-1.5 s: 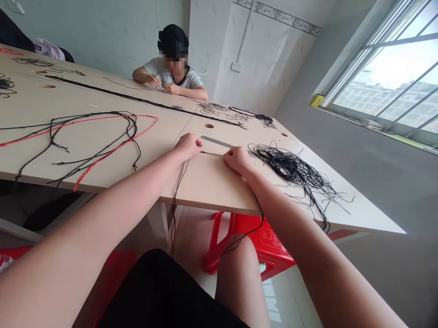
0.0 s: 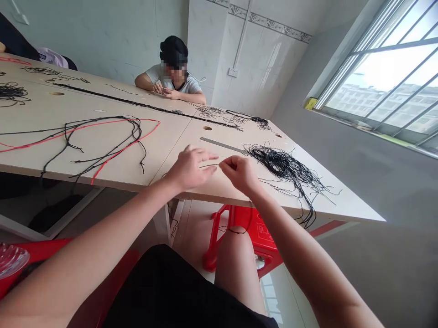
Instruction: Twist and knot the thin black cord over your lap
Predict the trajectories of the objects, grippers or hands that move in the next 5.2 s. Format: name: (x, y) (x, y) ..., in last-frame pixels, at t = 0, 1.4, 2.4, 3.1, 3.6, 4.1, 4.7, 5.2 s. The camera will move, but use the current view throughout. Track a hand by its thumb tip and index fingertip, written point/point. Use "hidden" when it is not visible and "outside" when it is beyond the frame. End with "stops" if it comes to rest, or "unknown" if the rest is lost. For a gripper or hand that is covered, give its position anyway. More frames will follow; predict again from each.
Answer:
thin black cord: (214, 164) (241, 272) (237, 263) (232, 260) (230, 261) (222, 260) stops
left hand: (214, 165)/(219, 157) (238, 279)/(233, 285) (236, 270)/(237, 275) (232, 266)/(232, 270) (227, 262)/(227, 271) (220, 260)/(220, 266) (217, 261)/(217, 266) (216, 259)/(216, 263)
right hand: (222, 165)/(222, 171) (251, 268)/(244, 256) (242, 271)/(240, 274) (235, 262)/(235, 266) (231, 264)/(235, 269) (226, 265)/(228, 270) (222, 266)/(227, 275) (224, 268)/(226, 277)

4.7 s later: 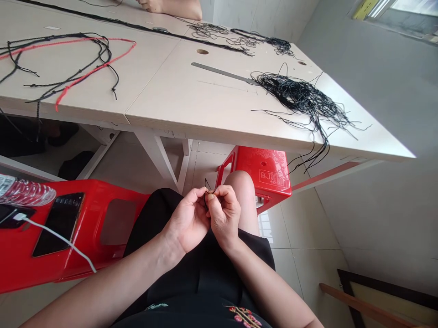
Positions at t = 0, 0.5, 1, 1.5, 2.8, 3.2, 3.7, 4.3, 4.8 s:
thin black cord: (208, 190) (208, 191) (211, 193) (218, 186) (236, 192) (227, 164) (204, 79) (199, 79) (199, 81)
left hand: (206, 191)/(204, 194) (204, 190)/(203, 191) (210, 187)/(209, 193) (214, 178)/(211, 183) (238, 190)/(232, 198) (228, 163)/(228, 167) (197, 86)/(193, 82) (187, 81)/(189, 78) (185, 83)/(190, 81)
right hand: (210, 194)/(214, 201) (210, 195)/(213, 202) (215, 196)/(219, 203) (242, 184)/(245, 189) (235, 199)/(229, 190) (225, 170)/(228, 175) (219, 84)/(224, 87) (212, 88)/(218, 75) (213, 88)/(218, 75)

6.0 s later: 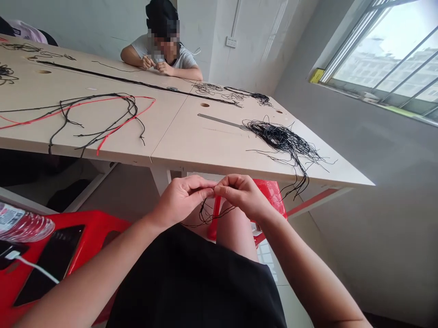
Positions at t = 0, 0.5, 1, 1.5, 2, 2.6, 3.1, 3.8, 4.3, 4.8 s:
thin black cord: (214, 190) (225, 204) (225, 207) (228, 220) (268, 246) (244, 248) (228, 241) (222, 239) (237, 229) (221, 233)
left hand: (215, 190)/(221, 187) (223, 206)/(224, 208) (223, 207)/(220, 210) (220, 215)/(218, 211) (238, 242)/(245, 243) (232, 247)/(240, 249) (225, 241)/(232, 242) (219, 237)/(218, 246) (215, 233)/(211, 243) (218, 231)/(217, 239)
right hand: (215, 188)/(221, 194) (229, 209)/(226, 214) (228, 216)/(242, 225) (241, 225)/(243, 235) (307, 253)/(297, 250) (259, 246)/(253, 226) (228, 244)/(226, 247) (225, 242)/(222, 248) (266, 221)/(262, 221) (221, 260)/(218, 237)

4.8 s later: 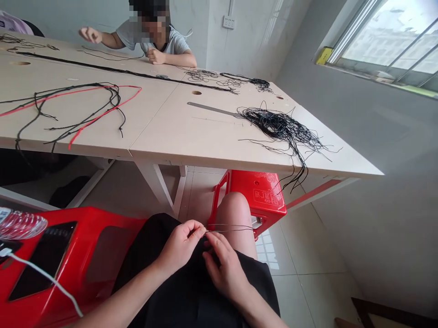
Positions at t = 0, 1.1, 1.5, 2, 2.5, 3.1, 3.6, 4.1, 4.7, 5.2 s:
thin black cord: (208, 230) (210, 231) (206, 233) (204, 229) (208, 223) (209, 227) (214, 234) (212, 230) (214, 228) (208, 219)
left hand: (205, 228)/(205, 236) (205, 223)/(203, 230) (207, 222)/(207, 228) (204, 217)/(203, 223) (209, 223)/(209, 230) (210, 227)/(209, 232) (216, 236)/(213, 239) (209, 229)/(208, 233) (216, 233)/(213, 236) (209, 218)/(207, 221)
right hand: (208, 257)/(203, 234) (221, 245)/(216, 241) (211, 242)/(205, 240) (210, 251)/(204, 252) (210, 227)/(210, 230) (210, 228)/(213, 233) (218, 228)/(217, 231) (221, 244)/(220, 231) (213, 217)/(212, 217) (214, 222)/(212, 223)

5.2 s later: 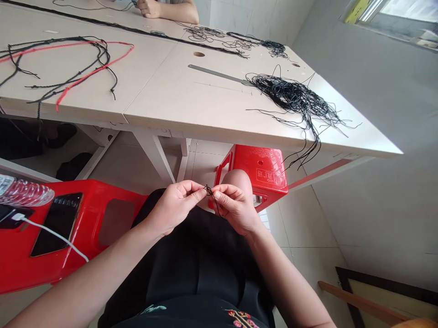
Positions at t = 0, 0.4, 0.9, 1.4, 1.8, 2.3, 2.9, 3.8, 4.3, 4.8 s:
thin black cord: (209, 190) (209, 190) (207, 184) (211, 188) (213, 189) (211, 188) (211, 189) (203, 181) (204, 170) (206, 183)
left hand: (210, 190)/(208, 193) (211, 189)/(211, 193) (209, 184)/(209, 190) (214, 189)/(214, 192) (214, 191)/(215, 193) (213, 189)/(213, 191) (211, 185)/(210, 188) (198, 172)/(197, 175) (201, 165)/(199, 168) (207, 173)/(206, 176)
right hand: (215, 193)/(213, 195) (213, 192)/(212, 197) (217, 191)/(211, 188) (212, 194)/(211, 196) (214, 195)/(215, 201) (212, 196)/(213, 199) (216, 197)/(215, 203) (227, 262)/(218, 236) (245, 244)/(241, 229) (207, 198)/(207, 196)

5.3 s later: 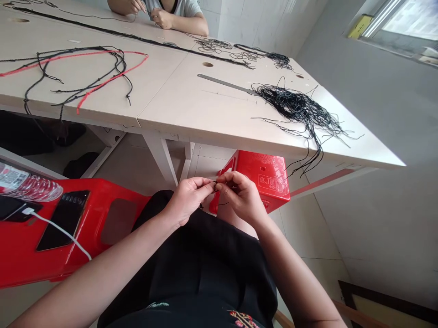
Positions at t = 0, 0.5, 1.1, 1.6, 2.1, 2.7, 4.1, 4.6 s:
thin black cord: (216, 185) (217, 189) (219, 203) (213, 193) (218, 195) (219, 192) (217, 191) (215, 190)
left hand: (220, 184)/(218, 188) (220, 190)/(219, 192) (222, 205)/(221, 207) (211, 193)/(211, 199) (215, 201)/(214, 206) (212, 197)/(211, 204) (216, 192)/(217, 200) (216, 194)/(217, 202)
right hand: (218, 188)/(218, 186) (219, 189)/(218, 187) (219, 199)/(214, 198) (215, 207)/(220, 195) (234, 191)/(234, 198) (239, 200)/(231, 195) (217, 197)/(218, 199) (218, 201)/(215, 192)

